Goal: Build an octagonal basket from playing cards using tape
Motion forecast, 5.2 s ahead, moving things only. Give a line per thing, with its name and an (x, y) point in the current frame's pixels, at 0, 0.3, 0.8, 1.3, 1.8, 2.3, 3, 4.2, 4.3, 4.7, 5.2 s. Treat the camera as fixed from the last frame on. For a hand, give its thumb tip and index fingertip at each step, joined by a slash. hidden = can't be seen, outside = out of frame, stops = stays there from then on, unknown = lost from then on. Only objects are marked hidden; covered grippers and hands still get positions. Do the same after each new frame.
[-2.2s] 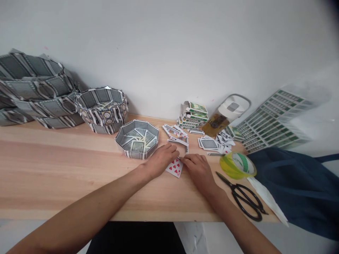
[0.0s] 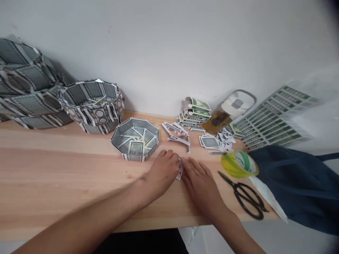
left hand: (177, 166)/(176, 165) (176, 168)/(177, 164) (173, 167)/(177, 163) (172, 164)/(174, 167) (170, 165)/(178, 158) (173, 159)/(176, 161) (175, 168)/(175, 171) (181, 179)/(185, 184) (179, 177)/(182, 181) (181, 176)/(183, 178) (181, 176)/(183, 177)
right hand: (185, 174)/(181, 160) (180, 171)/(176, 157) (176, 176)/(178, 158) (180, 179)/(182, 161) (183, 181)/(179, 166) (188, 185)/(182, 173) (190, 183)/(183, 180) (190, 179)/(187, 182) (190, 178)/(187, 181) stops

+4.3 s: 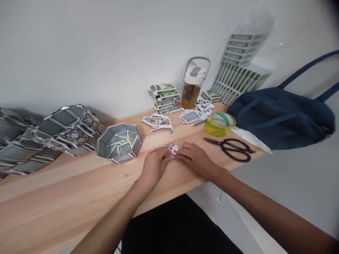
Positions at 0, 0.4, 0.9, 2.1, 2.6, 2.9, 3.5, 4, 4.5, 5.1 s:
ten of hearts playing card: (172, 150) (172, 151) (172, 151) (174, 152) (175, 155) stops
left hand: (169, 159)/(171, 161) (169, 157)/(171, 158) (169, 157)/(171, 157) (173, 160)/(172, 161) (171, 161)/(174, 165) (171, 161)/(172, 160) (171, 160)/(172, 160) (171, 160)/(172, 160) (167, 163)/(173, 157) (174, 181)/(178, 163)
right hand: (176, 155)/(177, 159) (176, 154)/(177, 158) (176, 154)/(176, 157) (182, 157)/(182, 160) (182, 160)/(183, 163) (181, 159)/(182, 161) (179, 174)/(174, 160) (173, 183)/(173, 164) (174, 184)/(174, 165) (177, 185)/(176, 165)

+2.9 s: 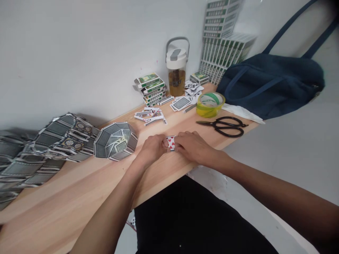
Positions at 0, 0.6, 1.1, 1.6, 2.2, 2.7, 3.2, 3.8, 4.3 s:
ten of hearts playing card: (170, 143) (171, 142) (172, 142) (171, 144) (170, 143) (171, 143) (176, 155) (176, 158) (176, 161)
left hand: (167, 150)/(167, 149) (167, 149)/(168, 149) (167, 149)/(167, 149) (162, 152)/(167, 146) (171, 168)/(173, 150) (169, 168)/(172, 152) (165, 175)/(170, 159) (170, 177)/(175, 165) (162, 169)/(171, 167)
right hand: (176, 146)/(177, 148) (175, 160)/(169, 148) (171, 170)/(169, 153) (172, 170)/(170, 153) (175, 171)/(171, 153) (182, 170)/(175, 154) (183, 192)/(172, 181) (193, 173)/(182, 163) (194, 166)/(184, 159)

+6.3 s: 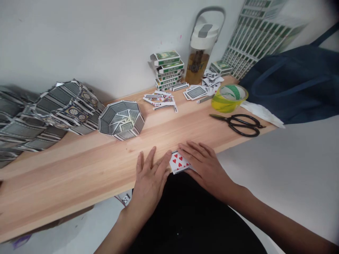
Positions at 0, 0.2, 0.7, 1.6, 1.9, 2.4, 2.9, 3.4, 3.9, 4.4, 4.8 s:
ten of hearts playing card: (179, 162) (176, 157) (176, 155) (176, 153) (174, 156) (161, 123) (153, 126) stops
ten of hearts playing card: hidden hidden hidden hidden hidden hidden hidden hidden hidden (188, 96) (179, 127)
left hand: (166, 169)/(172, 154) (164, 163)/(172, 147) (175, 172)/(178, 153) (177, 173)/(177, 152) (173, 171)/(177, 162) (163, 131)/(163, 135) (175, 137)/(175, 142) (177, 142)/(177, 147) (177, 141)/(176, 145) (172, 138)/(176, 138) (168, 135)/(176, 134)
right hand: (186, 165)/(177, 151) (184, 166)/(178, 153) (183, 162)/(177, 152) (183, 158)/(177, 148) (183, 161)/(177, 150) (187, 161)/(183, 144) (195, 136)/(188, 124) (190, 97)/(193, 86) (186, 101)/(192, 100) (195, 83)/(200, 92) (182, 116)/(191, 125)

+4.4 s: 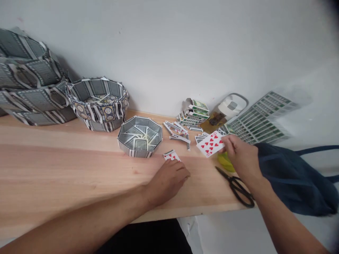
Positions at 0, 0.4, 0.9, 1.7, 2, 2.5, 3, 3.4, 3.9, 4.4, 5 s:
ten of hearts playing card: (211, 145) (195, 169) (191, 175) (190, 171) (190, 171) (190, 171) (192, 172) (192, 172) (190, 173) (191, 175) (193, 175)
left hand: (187, 177)/(189, 179) (186, 174)/(192, 176) (185, 180)/(187, 182) (184, 179)/(183, 181) (187, 182)/(184, 181) (187, 179)/(185, 182) (185, 177)/(187, 176) (184, 181)/(187, 176) (183, 182)/(185, 172) (184, 184)/(181, 173) (183, 182)/(181, 178)
right hand: (222, 139)/(221, 147) (199, 159)/(204, 171) (196, 165)/(199, 167) (192, 185)/(188, 185) (192, 183)/(189, 186) (193, 183)/(191, 186) (192, 182)/(191, 183) (191, 181)/(191, 181) (193, 179)/(194, 182) (197, 191)/(194, 179) (189, 205)/(184, 183)

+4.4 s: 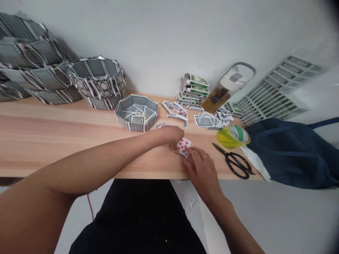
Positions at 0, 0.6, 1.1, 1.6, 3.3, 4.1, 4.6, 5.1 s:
ten of hearts playing card: (183, 147) (184, 146) (184, 146) (188, 147) (192, 154) (192, 153) (191, 155) (187, 162)
left hand: (176, 154)/(175, 146) (175, 152)/(173, 148) (172, 150)/(173, 148) (173, 148)/(173, 148) (183, 152)/(177, 144) unknown
right hand: (187, 159)/(186, 150) (178, 170)/(175, 152) (181, 173)/(178, 156) (186, 175)/(186, 158) (188, 185)/(185, 169) (187, 183)/(184, 168) (198, 169)/(197, 155) (193, 189)/(191, 172)

